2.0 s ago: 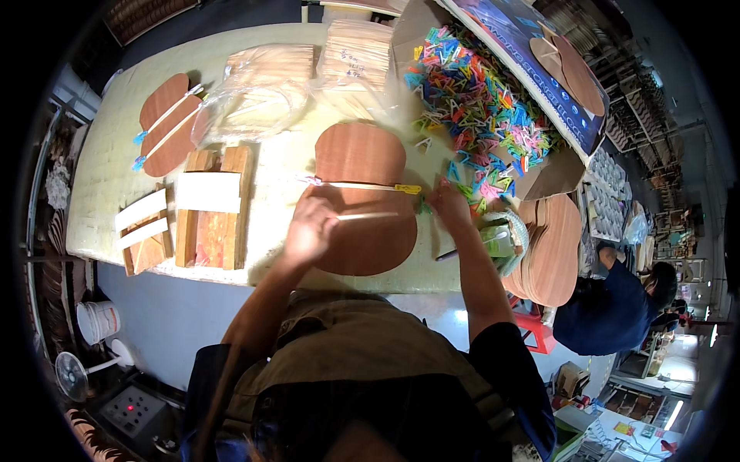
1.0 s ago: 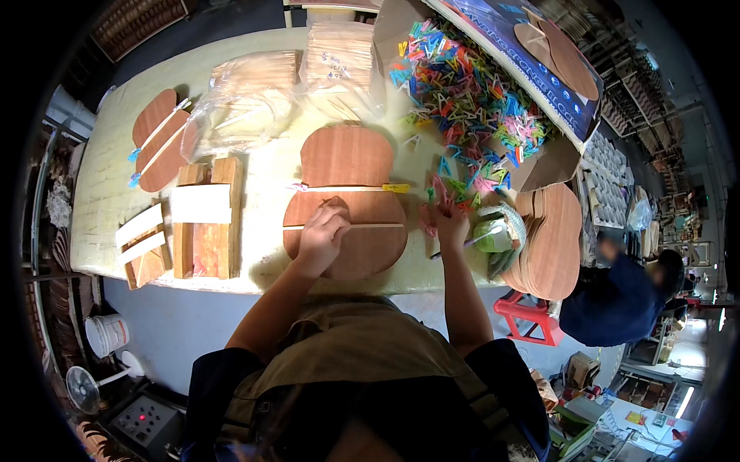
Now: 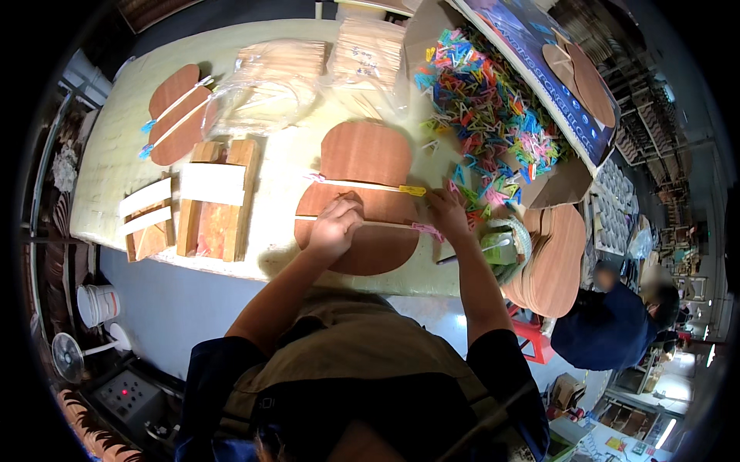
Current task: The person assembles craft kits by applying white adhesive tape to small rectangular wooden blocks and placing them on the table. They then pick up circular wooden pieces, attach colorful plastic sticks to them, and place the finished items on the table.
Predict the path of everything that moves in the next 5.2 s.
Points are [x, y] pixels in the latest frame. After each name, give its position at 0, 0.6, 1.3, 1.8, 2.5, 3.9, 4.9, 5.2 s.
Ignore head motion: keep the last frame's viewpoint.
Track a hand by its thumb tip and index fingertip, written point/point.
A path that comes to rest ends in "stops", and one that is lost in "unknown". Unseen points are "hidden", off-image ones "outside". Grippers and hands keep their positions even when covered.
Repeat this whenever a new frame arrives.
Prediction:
guitar-shaped wooden panel: [362, 198] [362, 198] [362, 198] [327, 179] [185, 116] [174, 120] stops
guitar-shaped wooden panel: [556, 259] [556, 259] [554, 250] [560, 264] [480, 217] [361, 199] stops
thin wooden strip: [358, 223] [355, 225] [357, 223] [327, 202] [182, 119] [174, 126] stops
thin wooden strip: hidden hidden hidden hidden hidden [207, 205] [362, 188] [365, 189]
pink clothespin: [427, 230] [427, 230] [427, 230] [405, 199] [217, 88] [209, 91] stops
green clothespin: [365, 205] [289, 208] [292, 215] [252, 205] [145, 153] [142, 161] stops
pink clothespin: hidden hidden hidden hidden hidden [452, 194] [415, 193] [413, 193]
white clothespin: hidden hidden hidden hidden hidden hidden [431, 147] [392, 157]
left hand: [358, 222]/[356, 223] [360, 224]/[364, 215] [319, 241]/[316, 228] [282, 246]/[276, 235] [158, 152]/[147, 159] [196, 201]/[199, 201] [370, 189]/[369, 189] [374, 190]/[373, 189]
right hand: [432, 204]/[434, 186] [280, 200]/[278, 200] [563, 239]/[584, 240] [567, 286]/[584, 297] [518, 288]/[521, 277] [438, 212]/[452, 192] [427, 190]/[426, 182] [424, 155]/[425, 141]

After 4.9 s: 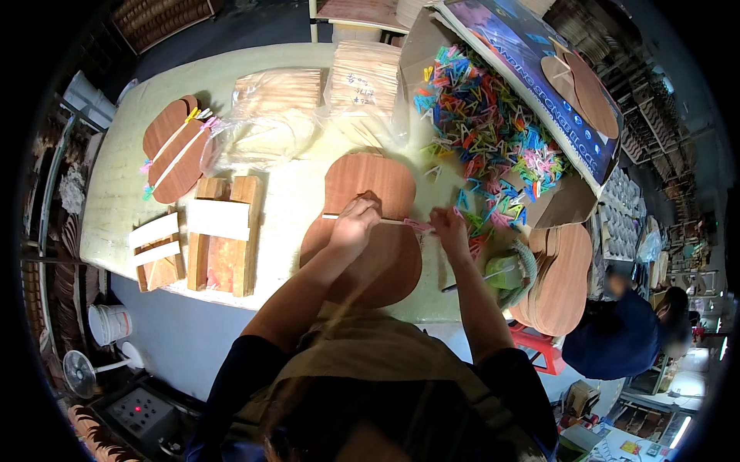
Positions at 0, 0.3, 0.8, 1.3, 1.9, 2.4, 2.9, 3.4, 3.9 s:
thin wooden strip: [365, 219] [368, 221] [347, 218] [368, 219] stops
thin wooden strip: hidden hidden hidden hidden hidden [164, 259] [359, 255] stops
white clothespin: [434, 172] [394, 185] [321, 214] stops
pink clothespin: hidden hidden hidden hidden hidden hidden [451, 247] [427, 258] [429, 256]
left hand: [373, 220]/[373, 221] [377, 222]/[376, 221] [378, 222]/[384, 211] [376, 221]/[377, 220] [177, 249]/[171, 252] [152, 261]/[149, 262] [342, 256]/[340, 254] [359, 255]/[359, 254] [361, 254]/[360, 254]
right hand: [431, 217]/[430, 208] [427, 180]/[427, 166] [301, 207]/[304, 206] [456, 198]/[473, 191] [449, 218]/[459, 214] [454, 221]/[456, 227] [454, 247]/[450, 242] [438, 257]/[437, 257] [438, 213]/[446, 211]

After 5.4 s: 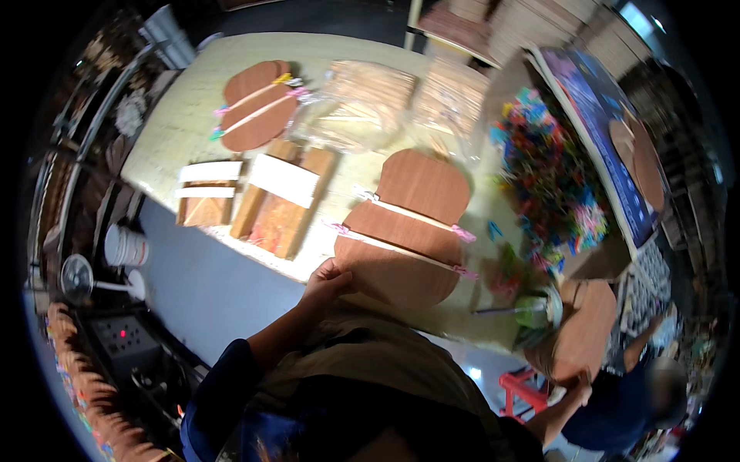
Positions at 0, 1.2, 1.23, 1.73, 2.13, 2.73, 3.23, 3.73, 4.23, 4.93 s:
guitar-shaped wooden panel: [409, 229] [257, 108] stops
guitar-shaped wooden panel: [584, 330] [423, 236] stops
thin wooden strip: [414, 216] [253, 95] stops
thin wooden strip: [400, 252] [257, 113] stops
thin wooden strip: hidden [274, 193] [274, 193] [277, 199] [296, 178] [427, 223] [427, 224] [425, 224] [412, 220] [419, 221]
pink clothespin: [464, 233] [287, 80] stops
white clothespin: [367, 195] [222, 109] stops
pink clothespin: [465, 273] [299, 93] stops
pink clothespin: [338, 229] [216, 133] stops
blue clothespin: [495, 231] [495, 231] [495, 231] [495, 231] [493, 249] [468, 237] stops
lime green clothespin: hidden hidden hidden hidden hidden hidden [484, 204] [425, 176] [385, 207] [373, 203]
left hand: [346, 272]/[347, 266] [302, 193]/[293, 176] [300, 205]/[292, 189] [270, 196]/[274, 197] [300, 187]/[301, 187] [429, 224]/[431, 225] [429, 226]/[430, 227] [437, 227]/[437, 226] [434, 228]/[443, 217] [420, 225]/[422, 225]
right hand: [586, 369]/[581, 381] [459, 291]/[457, 288] [460, 289]/[458, 286] [489, 240]/[500, 230] [501, 246]/[502, 240] [477, 239]/[475, 237] [482, 215]/[485, 203] [415, 182]/[421, 172] [375, 201]/[369, 200] [524, 195]/[541, 196]

